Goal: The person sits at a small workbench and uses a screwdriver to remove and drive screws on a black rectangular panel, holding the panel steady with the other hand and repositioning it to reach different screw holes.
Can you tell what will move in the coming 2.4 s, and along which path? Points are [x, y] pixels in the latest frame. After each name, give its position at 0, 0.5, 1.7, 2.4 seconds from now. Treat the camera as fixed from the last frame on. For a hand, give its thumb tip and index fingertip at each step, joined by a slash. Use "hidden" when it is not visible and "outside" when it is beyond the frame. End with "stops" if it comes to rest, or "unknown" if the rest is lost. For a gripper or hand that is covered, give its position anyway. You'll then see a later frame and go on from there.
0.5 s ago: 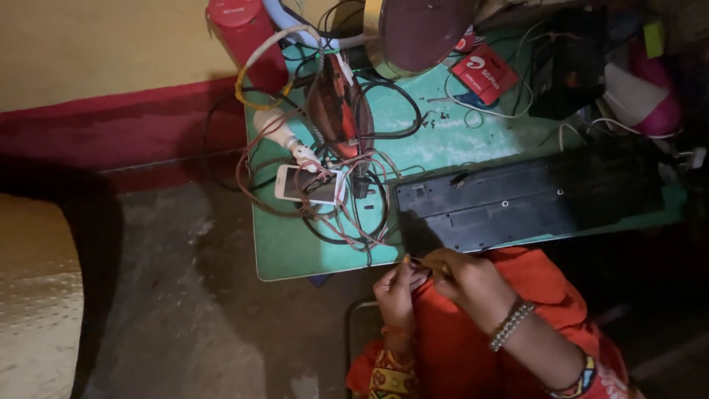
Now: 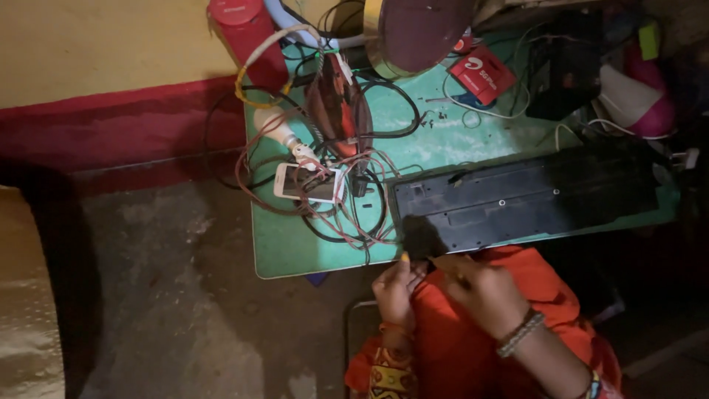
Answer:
small screwdriver with yellow handle: [441, 264] [530, 312] [481, 243] [479, 231]
left hand: [401, 261]/[410, 262] [430, 292]/[432, 274] [408, 172]/[395, 157] [397, 215]/[386, 228]
right hand: [447, 280]/[448, 262] [519, 316]/[510, 298] [462, 243]/[461, 243] [457, 242]/[458, 245]

